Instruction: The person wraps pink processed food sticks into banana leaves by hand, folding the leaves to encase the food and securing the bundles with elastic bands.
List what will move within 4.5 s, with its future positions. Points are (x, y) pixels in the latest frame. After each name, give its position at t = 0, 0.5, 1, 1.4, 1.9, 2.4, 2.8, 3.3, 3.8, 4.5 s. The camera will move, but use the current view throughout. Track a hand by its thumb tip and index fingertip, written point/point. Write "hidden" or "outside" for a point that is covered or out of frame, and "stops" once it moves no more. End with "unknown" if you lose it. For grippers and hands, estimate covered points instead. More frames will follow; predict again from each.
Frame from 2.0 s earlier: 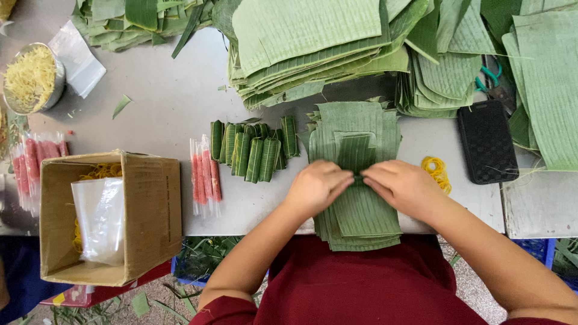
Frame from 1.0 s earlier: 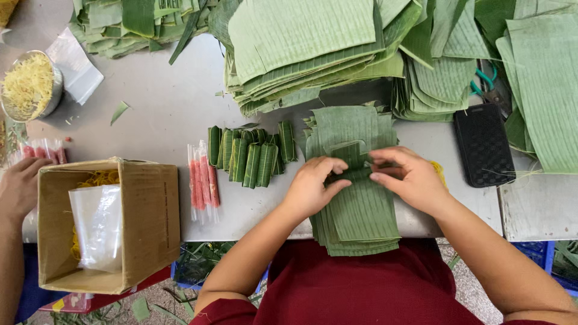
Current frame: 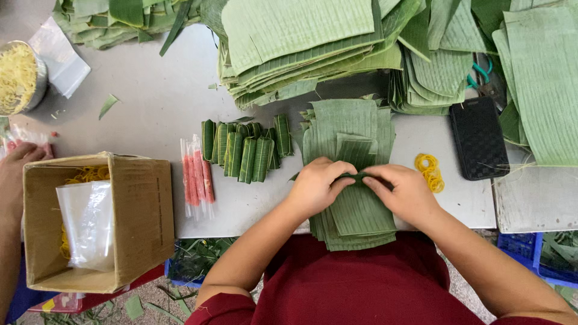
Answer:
banana leaf roll with pink filling: (358, 177) (354, 167) (356, 191) (351, 196) (355, 194) (359, 190) (359, 178) (358, 157) (348, 139) (333, 180)
rectangular banana leaf piece: (359, 209) (359, 209) (366, 220) (361, 220) (357, 202) (360, 192) hidden hidden hidden hidden
left hand: (353, 182)/(352, 173) (349, 172)/(345, 164) (346, 241)/(347, 225) (332, 237)/(342, 227) (349, 202)/(344, 190) (354, 199)/(354, 185) (350, 188)/(351, 174) (352, 168)/(352, 152) (341, 154)/(339, 130) (346, 189)/(344, 174)
right hand: (366, 184)/(364, 168) (362, 176)/(359, 162) (368, 199)/(363, 184) (373, 235)/(360, 193) (366, 201)/(359, 186) (365, 200)/(364, 183) (364, 189)/(362, 173) (365, 170)/(364, 148) (354, 152)/(352, 129) (355, 202)/(349, 170)

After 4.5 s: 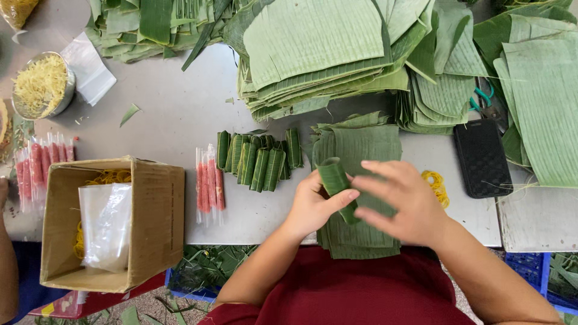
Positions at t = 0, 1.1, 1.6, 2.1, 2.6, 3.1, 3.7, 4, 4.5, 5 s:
banana leaf roll with pink filling: (339, 188) (355, 228) (353, 222) (371, 209) (385, 224) (377, 213) (385, 221) (362, 185) (314, 159) (354, 189)
yellow rubber band: hidden hidden hidden hidden hidden (429, 186) (394, 191) (364, 190) (350, 189) (358, 199)
left hand: (351, 196)/(349, 182) (355, 233)/(364, 189) (352, 208)/(374, 196) (359, 231)/(381, 188) (381, 241)/(387, 191) (378, 246)/(374, 182) (374, 249)/(375, 186) (364, 215)/(352, 161) (332, 185)/(310, 136) (363, 220)/(336, 160)
right hand: (360, 208)/(355, 177) (351, 238)/(345, 214) (354, 222)/(350, 204) (385, 203)/(373, 195) (394, 202)/(381, 196) (433, 181)/(432, 175) (400, 192)/(393, 194) (375, 230)/(379, 230) (407, 224)/(387, 237) (367, 219)/(349, 194)

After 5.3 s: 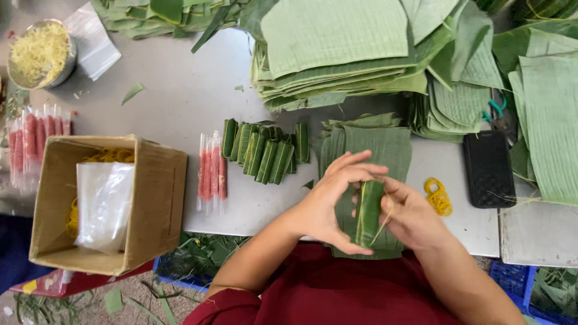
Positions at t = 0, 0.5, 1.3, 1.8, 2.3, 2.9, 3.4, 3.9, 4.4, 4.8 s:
banana leaf roll with pink filling: (369, 213) (226, 159) hidden hidden hidden hidden hidden hidden hidden hidden
bunch of banana leaf rolls: (266, 151) (266, 151) (275, 152) (360, 174) (295, 165) (334, 175) (367, 195) (246, 254) (250, 248) (249, 246)
left hand: (369, 252)/(371, 179) (243, 187)/(218, 137) (277, 156)/(266, 129) (363, 226)/(321, 139) (314, 203)/(239, 141) (345, 237)/(296, 145) (366, 231)/(346, 157) (269, 255)/(217, 254) (275, 252)/(216, 248) (275, 252)/(216, 245)
right hand: (387, 202)/(362, 186) (330, 143)/(326, 134) (278, 146)/(288, 121) (359, 217)/(392, 132) (310, 205)/(308, 117) (346, 227)/(349, 128) (370, 228)/(357, 159) (279, 249)/(211, 224) (444, 177)/(448, 170) (444, 199)/(445, 186)

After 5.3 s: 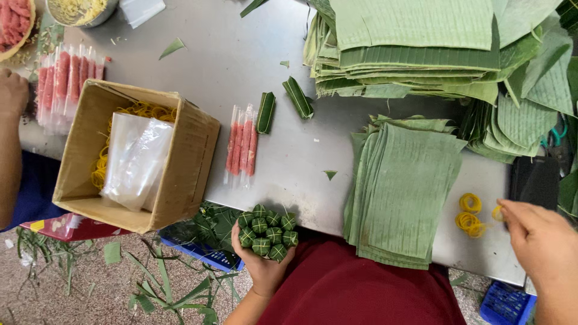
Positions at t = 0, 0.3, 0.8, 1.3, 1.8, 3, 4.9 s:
bunch of banana leaf rolls: (266, 232) (269, 232) (266, 231) (263, 219) (259, 238) (256, 232) outside
yellow rubber band: (498, 212) (495, 187) (375, 172) (302, 199) (244, 221) (291, 225) hidden
left hand: (295, 245)/(236, 226) (296, 244)/(238, 222) (294, 242)/(234, 222) (286, 241)/(249, 216) (296, 235)/(245, 223) (293, 239)/(239, 227) (405, 227)/(411, 193)
right hand: (505, 213)/(504, 207) (494, 190)/(504, 190) (387, 186)/(384, 175) (238, 248)/(238, 243) (256, 216)/(257, 214) (295, 228)/(288, 219) (573, 11)/outside

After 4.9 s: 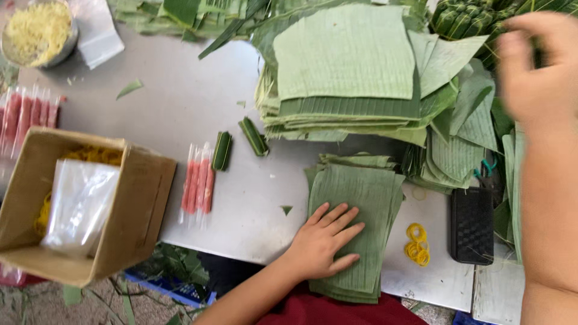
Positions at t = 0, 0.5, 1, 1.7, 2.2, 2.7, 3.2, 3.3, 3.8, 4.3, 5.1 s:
large banana leaf sheet: (343, 54) (404, 59) (360, 177) (449, 215) (374, 191) (256, 165) (273, 161) (271, 157) (344, 190) (251, 161) (344, 269)
left hand: (356, 259)/(361, 226) (344, 263)/(345, 231) (318, 198)/(330, 185) (283, 181)/(310, 178) (316, 190)/(340, 182) (270, 160)/(291, 163) (286, 166)/(291, 152) (289, 162)/(291, 151) (346, 203)/(350, 196) (268, 176)/(271, 159) (350, 267)/(346, 264)
right hand: (476, 64)/(495, 41) (445, 82)/(452, 59) (378, 234)/(372, 223) (403, 256)/(411, 234) (397, 240)/(391, 217) (379, 234)/(368, 225) (377, 241)/(373, 246) (442, 214)/(429, 226) (365, 210)/(355, 199) outside/(348, 312) (349, 268)/(361, 252)

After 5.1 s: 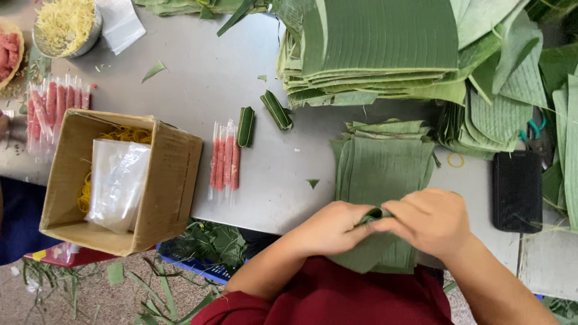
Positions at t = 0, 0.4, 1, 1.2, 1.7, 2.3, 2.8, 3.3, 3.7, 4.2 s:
large banana leaf sheet: (370, 230) (364, 196) (379, 182) (381, 180) (384, 177) (385, 176) (385, 169) (380, 196) (381, 192) (391, 202)
pink food stick in plastic: (219, 163) (219, 163) (224, 152) (339, 196) (384, 201) hidden hidden hidden hidden hidden
long banana leaf piece: (387, 176) (387, 176) (387, 176) (387, 176) (387, 176) (387, 176) (387, 176) (399, 236) (396, 232) (393, 208)
left hand: (378, 226)/(373, 225) (330, 196)/(330, 185) (235, 155)/(225, 155) (331, 199)/(335, 189) (364, 196)/(356, 197) (376, 203)/(376, 192) (373, 209)/(376, 200) (367, 252)/(381, 233) (366, 227)/(386, 220) (384, 203)/(384, 194)
right hand: (376, 225)/(389, 209) (398, 211)/(393, 195) (368, 225)/(367, 203) (387, 215)/(378, 193) (400, 207)/(409, 211) (388, 209)/(390, 195) (398, 196)/(392, 180) (393, 258)/(392, 212) (399, 257)/(393, 207) (391, 226)/(392, 205)

